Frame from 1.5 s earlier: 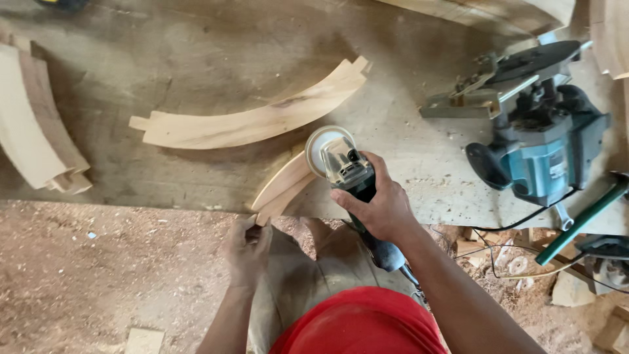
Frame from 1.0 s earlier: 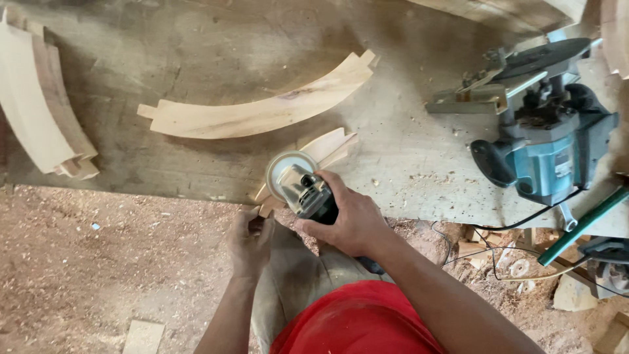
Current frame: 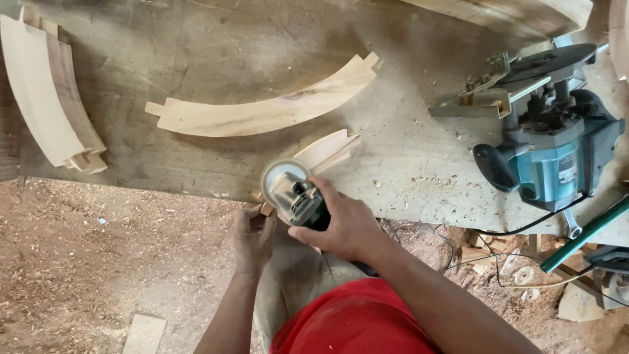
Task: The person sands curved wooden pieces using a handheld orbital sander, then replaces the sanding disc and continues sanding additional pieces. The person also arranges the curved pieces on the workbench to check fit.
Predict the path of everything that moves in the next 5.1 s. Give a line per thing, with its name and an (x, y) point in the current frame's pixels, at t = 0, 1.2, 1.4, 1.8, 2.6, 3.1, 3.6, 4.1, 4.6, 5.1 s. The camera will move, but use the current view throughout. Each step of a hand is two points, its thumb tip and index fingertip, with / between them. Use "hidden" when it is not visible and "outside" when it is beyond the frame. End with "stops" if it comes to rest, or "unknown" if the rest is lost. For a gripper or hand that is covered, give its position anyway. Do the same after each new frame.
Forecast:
angle grinder: (313, 214) (444, 223) (452, 217) (472, 210) (434, 204) (306, 162) (315, 179) (342, 186) (360, 190) (351, 185)
short curved wooden piece: (313, 160) (241, 163) (245, 171) stops
worn tan sanding disc: (286, 182) (422, 159) (433, 147) (483, 108) (470, 93) (326, 119) (339, 143) (364, 159) (384, 163) (373, 161)
small metal lock nut: hidden hidden hidden hidden hidden (327, 118) (339, 143) (364, 159) (384, 163) (373, 161)
left hand: (272, 214)/(261, 212) (192, 213)/(169, 197) (266, 233)/(256, 219) (419, 315)/(418, 260) (420, 255)/(416, 207) (311, 190)/(296, 153) (328, 205)/(301, 159) (358, 199)/(337, 158) (369, 206)/(353, 160) (365, 202)/(347, 160)
right hand: (294, 234)/(313, 176) (439, 210)/(454, 171) (457, 201)/(465, 162) (520, 197)/(493, 160) (513, 213)/(475, 143) (379, 255)/(382, 227) (416, 210)/(413, 192) (409, 175)/(393, 179) (448, 154)/(417, 161) (421, 141)/(395, 150)

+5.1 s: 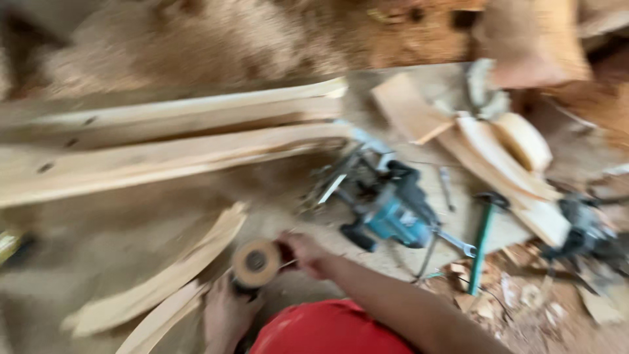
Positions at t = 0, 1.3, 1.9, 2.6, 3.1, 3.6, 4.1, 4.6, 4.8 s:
angle grinder: (244, 288) (241, 286) (251, 282) (243, 294) (245, 295) (242, 292) (233, 312) (223, 329) (225, 313)
worn tan sanding disc: (255, 262) (249, 259) (263, 256) (273, 263) (284, 258) (275, 267) (250, 261) (269, 254) (246, 252)
small metal lock nut: (255, 262) (250, 259) (264, 256) (278, 262) hidden hidden hidden (268, 255) (251, 251)
left hand: (261, 297)/(234, 271) (256, 296)/(227, 267) (271, 290)/(238, 262) (272, 284)/(252, 252) (269, 282)/(247, 255) (266, 284)/(248, 256) (272, 286)/(249, 249) (266, 284)/(247, 248) (263, 284)/(243, 245)
right hand: (281, 232)/(270, 245) (271, 229)/(261, 247) (288, 245)/(285, 245) (273, 246)/(273, 242) (302, 226)/(292, 242) (298, 228)/(286, 246) (241, 239)/(248, 234) (193, 305)/(189, 295) (243, 250)/(250, 241)

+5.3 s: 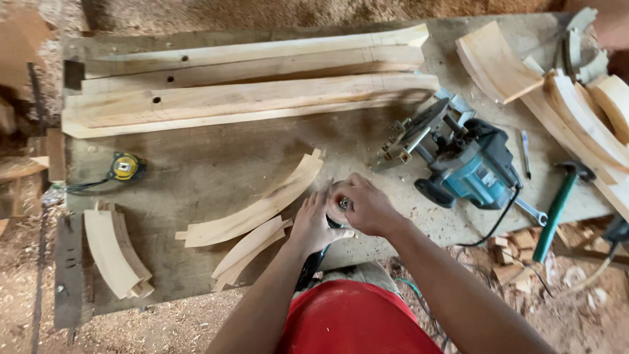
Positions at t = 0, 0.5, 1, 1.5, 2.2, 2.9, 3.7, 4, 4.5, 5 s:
angle grinder: (316, 256) (334, 259) (342, 262) (349, 267) (396, 229) stops
worn tan sanding disc: (339, 205) (344, 205) (341, 205) (342, 207) (375, 220) (454, 248) (452, 258) (489, 268) hidden hidden
maroon sanding disc: hidden hidden hidden hidden hidden (456, 254) (408, 250) (392, 245) (390, 243) (368, 252)
small metal lock nut: (345, 205) (349, 206) (350, 205) (366, 213) (384, 223) stops
left hand: (352, 236)/(328, 178) (354, 231)/(331, 182) (354, 230)/(327, 182) (353, 233)/(329, 186) (382, 248)/(350, 197) (453, 269)/(434, 210) (382, 231)/(415, 213) (357, 219)/(409, 214) (354, 215)/(405, 212) (353, 222)/(381, 217)
right hand: (344, 209)/(336, 200) (352, 213)/(339, 202) (351, 212)/(339, 199) (351, 212)/(349, 204) (396, 209)/(387, 196) (453, 251)/(467, 220) (463, 258)/(468, 248) (492, 252)/(489, 251) (474, 318)/(472, 312) (389, 239)/(378, 236)

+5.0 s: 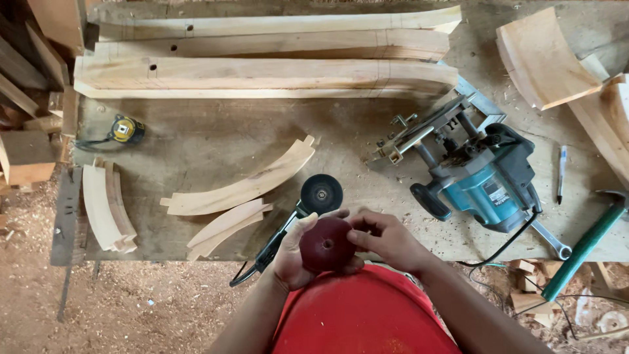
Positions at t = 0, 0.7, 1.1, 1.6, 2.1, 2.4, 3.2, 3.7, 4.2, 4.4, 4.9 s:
angle grinder: (290, 228) (290, 228) (290, 228) (290, 228) (229, 202) (226, 206) (216, 218) (207, 228) stops
maroon sanding disc: (327, 244) (327, 192) (326, 193) (324, 194) (323, 193) stops
small metal lock nut: (368, 218) (368, 218) (368, 218) (368, 218) (368, 218) (368, 218) (323, 195) hidden hidden hidden (319, 193)
left hand: (310, 211)/(348, 211) (312, 200)/(305, 190) (311, 200)/(302, 189) (311, 200)/(300, 186) (328, 210)/(312, 180) stops
right hand: (354, 235)/(348, 230) (344, 188)/(347, 188) (342, 189)/(347, 188) (342, 190)/(348, 189) (340, 190)/(346, 188) (358, 194)/(362, 187) (336, 198)/(336, 188) (323, 198)/(322, 188) (323, 203)/(330, 193) (325, 201)/(322, 188) (323, 203)/(324, 188)

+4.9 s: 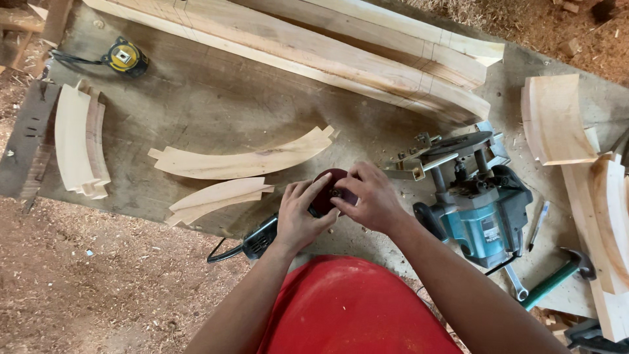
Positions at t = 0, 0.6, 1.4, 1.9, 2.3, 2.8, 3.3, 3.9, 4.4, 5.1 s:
angle grinder: (268, 231) (269, 232) (269, 233) (270, 232) (283, 222) (299, 224) stops
left hand: (334, 213)/(329, 175) (336, 214)/(330, 174) (337, 215)/(330, 176) (335, 214)/(331, 177) (334, 221)/(315, 168) (330, 221)/(325, 186) (329, 222)/(322, 191) (330, 221)/(322, 190) stops
right hand: (334, 203)/(338, 187) (336, 199)/(348, 194) (339, 201)/(339, 191) (335, 199)/(344, 200) (351, 181)/(356, 175) (334, 172)/(335, 169) (359, 212)/(361, 215) (336, 260)/(335, 260) (354, 180)/(356, 174) (354, 183)/(356, 179)

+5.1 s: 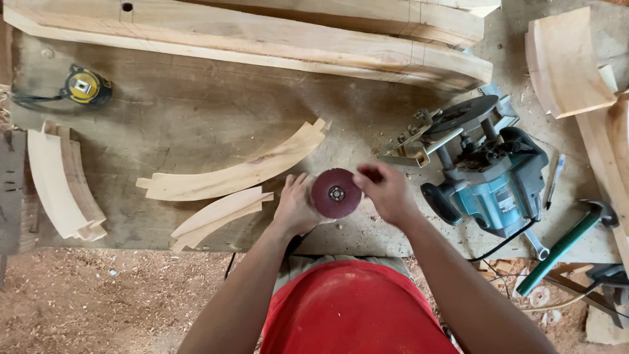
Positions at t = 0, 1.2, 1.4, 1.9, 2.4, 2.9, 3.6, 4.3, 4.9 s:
maroon sanding disc: (336, 193) (337, 193) (337, 191) (337, 192) (337, 192) (336, 195) (337, 193) (341, 197) (347, 201)
right hand: (355, 179)/(357, 172) (338, 173)/(336, 167) (338, 173)/(336, 168) (338, 174)/(337, 169) (335, 175)/(335, 170) (356, 254)/(356, 250) (358, 267)/(358, 263) (373, 227)/(371, 221) (339, 202)/(349, 190)

